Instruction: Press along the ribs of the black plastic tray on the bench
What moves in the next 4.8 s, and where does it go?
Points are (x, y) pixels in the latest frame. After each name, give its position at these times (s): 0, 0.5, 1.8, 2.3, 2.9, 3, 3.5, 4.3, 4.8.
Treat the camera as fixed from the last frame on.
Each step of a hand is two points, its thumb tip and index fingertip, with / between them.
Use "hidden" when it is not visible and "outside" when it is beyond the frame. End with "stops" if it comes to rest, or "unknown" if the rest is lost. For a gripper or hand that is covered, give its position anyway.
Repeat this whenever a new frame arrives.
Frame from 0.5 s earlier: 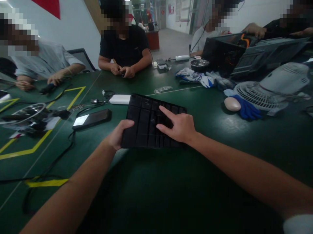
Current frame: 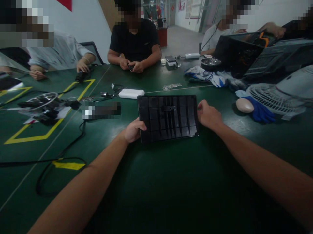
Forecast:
left hand: (147, 128)/(157, 119) (148, 126)/(154, 119) (153, 125)/(155, 117) (157, 125)/(157, 116) stops
right hand: (197, 111)/(197, 107) (197, 112)/(194, 112) (198, 109)/(193, 106) (197, 109)/(193, 108) (201, 105)/(199, 104) (204, 100)/(202, 98) (180, 112)/(178, 105) (172, 112)/(171, 111) (172, 111)/(164, 98)

